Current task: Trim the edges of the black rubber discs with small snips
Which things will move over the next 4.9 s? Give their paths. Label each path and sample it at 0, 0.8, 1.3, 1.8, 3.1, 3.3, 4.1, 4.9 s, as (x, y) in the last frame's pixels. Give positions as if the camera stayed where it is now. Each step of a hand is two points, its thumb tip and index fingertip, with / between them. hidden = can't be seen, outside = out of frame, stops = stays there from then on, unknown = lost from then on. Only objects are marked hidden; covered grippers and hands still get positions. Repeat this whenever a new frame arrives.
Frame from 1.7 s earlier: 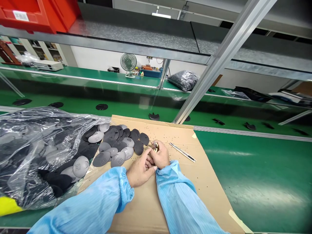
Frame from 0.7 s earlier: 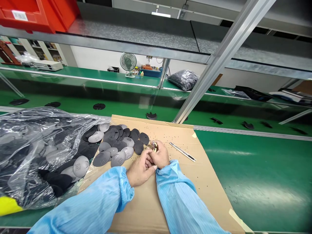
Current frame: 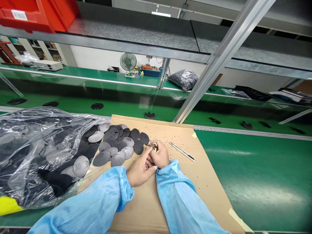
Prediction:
small metal snips: (155, 146) (155, 146) (154, 147) (154, 147) (142, 113) (141, 113) (163, 145) (149, 150)
curved black rubber piece: (149, 116) (149, 116) (149, 116) (149, 116) (131, 112) (130, 112) (130, 152) (149, 143)
left hand: (155, 167)/(154, 148) (156, 168)/(155, 150) (156, 167)/(155, 154) (155, 167)/(154, 151) (153, 164)/(154, 150) (153, 164)/(153, 150) (137, 143)/(136, 139) (136, 143)/(133, 142)
right hand: (150, 148)/(151, 144) (148, 147)/(150, 144) (148, 147)/(150, 144) (149, 148)/(150, 144) (140, 118)/(143, 114) (141, 115)/(143, 113) (157, 141)/(159, 139) (146, 150)/(147, 142)

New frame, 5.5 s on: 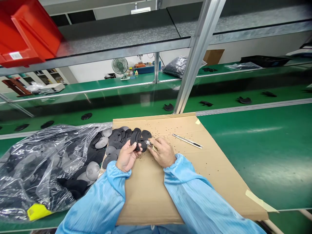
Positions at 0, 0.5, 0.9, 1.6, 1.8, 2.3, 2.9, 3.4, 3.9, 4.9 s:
small metal snips: (151, 146) (152, 147) (154, 144) (146, 151) (143, 153) (143, 155) (157, 142) (144, 143) (157, 139) (151, 144)
curved black rubber piece: (136, 138) (135, 139) (134, 139) (132, 147) (133, 148) (134, 150) (134, 143) (129, 140) (131, 140) (131, 143)
left hand: (138, 143)/(136, 142) (138, 143)/(136, 142) (136, 142)/(134, 140) (133, 141)/(134, 138) (135, 142)/(136, 140) (136, 142)/(137, 141) (131, 139)/(130, 136) (132, 142)/(129, 140) (136, 141)/(136, 138) (138, 144)/(135, 138)
right hand: (149, 146)/(147, 140) (151, 148)/(146, 143) (152, 145)/(150, 138) (146, 152)/(143, 146) (144, 155)/(141, 149) (147, 156)/(142, 152) (155, 143)/(153, 138) (141, 147)/(143, 141) (148, 141)/(149, 138) (143, 145)/(145, 143)

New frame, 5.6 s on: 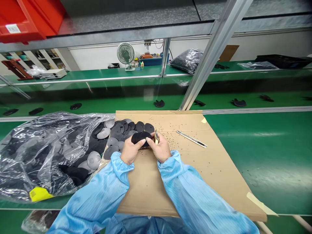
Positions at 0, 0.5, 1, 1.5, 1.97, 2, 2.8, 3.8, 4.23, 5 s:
small metal snips: (156, 138) (159, 136) (155, 140) (156, 139) (174, 130) (174, 129) (170, 128) (152, 141) (150, 140) (150, 141)
curved black rubber piece: (139, 138) (141, 141) (141, 139) (140, 138) (119, 103) (119, 101) (109, 106) stops
black rubber disc: (142, 138) (143, 139) (142, 138) (140, 137) (120, 103) (119, 101) (109, 106) stops
curved black rubber piece: (159, 103) (159, 103) (159, 103) (159, 103) (159, 103) (159, 103) (160, 100) (135, 139) (131, 138) (132, 137)
left hand: (145, 140)/(143, 135) (147, 142)/(146, 138) (141, 136)/(142, 136) (142, 136)/(141, 135) (125, 106)/(124, 100) (124, 105)/(122, 97) (155, 104)/(156, 100) (138, 135)/(138, 132) (136, 134)/(134, 129) (137, 134)/(134, 129)
right hand: (147, 138)/(150, 137) (146, 140)/(152, 136) (148, 140)/(146, 139) (151, 137)/(149, 135) (169, 125)/(170, 125) (169, 125)/(169, 125) (166, 125)/(167, 125) (143, 142)/(146, 137) (147, 141)/(147, 130) (153, 144)/(146, 134)

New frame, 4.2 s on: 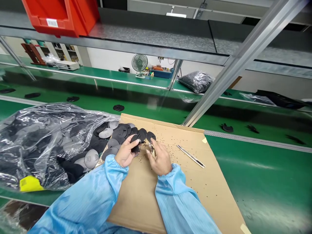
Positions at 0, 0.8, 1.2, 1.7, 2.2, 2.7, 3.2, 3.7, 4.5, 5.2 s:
small metal snips: (152, 150) (150, 149) (154, 150) (148, 152) (144, 156) (143, 155) (156, 137) (161, 137) (158, 149) (158, 150)
curved black rubber piece: (135, 144) (137, 143) (137, 141) (136, 145) (138, 149) (140, 149) (141, 144) (132, 139) (141, 146) (143, 148)
black rubber disc: (151, 136) (151, 136) (151, 136) (151, 136) (151, 136) (151, 136) (151, 137) (136, 137) (144, 146) (144, 146)
left hand: (139, 141)/(137, 135) (140, 141)/(138, 135) (140, 141)/(135, 137) (137, 137)/(136, 136) (141, 141)/(141, 141) (142, 141)/(141, 141) (141, 143)/(139, 137) (139, 140)/(138, 139) (146, 148)/(144, 141) (147, 150)/(146, 143)
right hand: (148, 150)/(150, 138) (154, 153)/(148, 143) (151, 151)/(150, 141) (147, 154)/(145, 143) (145, 159)/(141, 147) (149, 158)/(142, 149) (156, 139)/(153, 132) (156, 139)/(156, 135) (149, 148)/(152, 149) (147, 148)/(150, 147)

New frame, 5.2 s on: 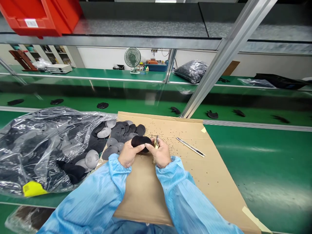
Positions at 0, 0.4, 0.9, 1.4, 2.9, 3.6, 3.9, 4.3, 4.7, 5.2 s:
small metal snips: (156, 144) (155, 147) (152, 150) (153, 149) (167, 144) (174, 137) (174, 136) (174, 136) (160, 144) (160, 146)
curved black rubber piece: (140, 144) (141, 143) (141, 144) (140, 143) (139, 138) (127, 116) (123, 108) stops
black rubber disc: (142, 142) (142, 142) (141, 144) (140, 142) (139, 136) (127, 115) (123, 108) stops
curved black rubber piece: (175, 110) (175, 110) (175, 110) (175, 110) (175, 110) (175, 110) (193, 106) (234, 99) (176, 142) (136, 143)
left hand: (145, 145)/(144, 139) (142, 142)/(143, 141) (142, 142)/(144, 141) (143, 142)/(141, 138) (140, 139)/(137, 136) (140, 106)/(137, 100) (167, 114)/(165, 114) (165, 106)/(161, 108) (147, 136)/(145, 135) (140, 138)/(138, 131)
right hand: (146, 144)/(149, 142) (147, 145)/(147, 142) (147, 148)/(143, 146) (148, 146)/(145, 143) (161, 136)/(162, 135) (170, 131)/(175, 131) (169, 132)/(174, 131) (170, 132)/(174, 130) (153, 143)/(154, 136) (154, 141)/(155, 136)

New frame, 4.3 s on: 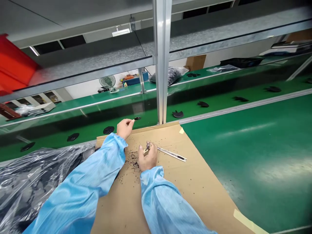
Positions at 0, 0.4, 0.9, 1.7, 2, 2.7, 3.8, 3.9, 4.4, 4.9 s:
small metal snips: (147, 149) (130, 164) (131, 166) (124, 165) (123, 166) (123, 166) (125, 166) (124, 168) (120, 172) (121, 174)
curved black rubber piece: (136, 119) (111, 165) (95, 173) (91, 174) (91, 174) (92, 173) (92, 169) (92, 171) (94, 176) (96, 176)
left hand: (134, 121)/(133, 123) (114, 160)/(116, 158) (109, 163)/(110, 156) (107, 163)/(107, 156) (106, 162)/(106, 155) (107, 163)/(108, 155) (105, 160)/(106, 156) (105, 160)/(107, 155) (108, 163)/(113, 159) (110, 163)/(114, 160)
right hand: (142, 147)/(146, 142) (123, 165)/(123, 157) (123, 162)/(126, 155) (120, 168)/(121, 157) (120, 169)/(120, 159) (123, 168)/(120, 160) (123, 168)/(121, 161) (122, 170)/(119, 163) (119, 175)/(117, 167) (125, 175)/(120, 169)

